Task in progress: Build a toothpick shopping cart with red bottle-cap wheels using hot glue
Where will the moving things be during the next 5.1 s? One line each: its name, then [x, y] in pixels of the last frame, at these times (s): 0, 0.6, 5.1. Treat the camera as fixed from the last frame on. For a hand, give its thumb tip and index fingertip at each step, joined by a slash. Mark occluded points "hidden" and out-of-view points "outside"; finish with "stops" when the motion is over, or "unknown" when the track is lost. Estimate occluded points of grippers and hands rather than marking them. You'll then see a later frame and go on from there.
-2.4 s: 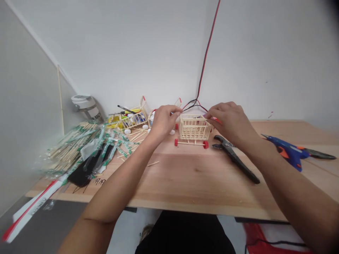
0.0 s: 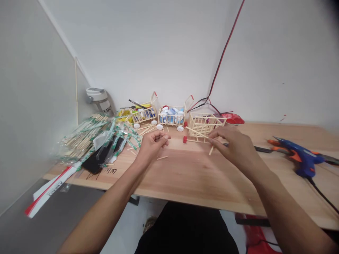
L-shaped wooden stick piece: [203, 135] [182, 142] [177, 171]
black cutting pliers: [245, 158] [245, 158] [223, 173]
left hand: [170, 136]/[170, 139] [149, 135]/[148, 144] [192, 153]/[188, 157]
right hand: [211, 139]/[211, 142] [187, 145]/[188, 148] [216, 177]/[214, 177]

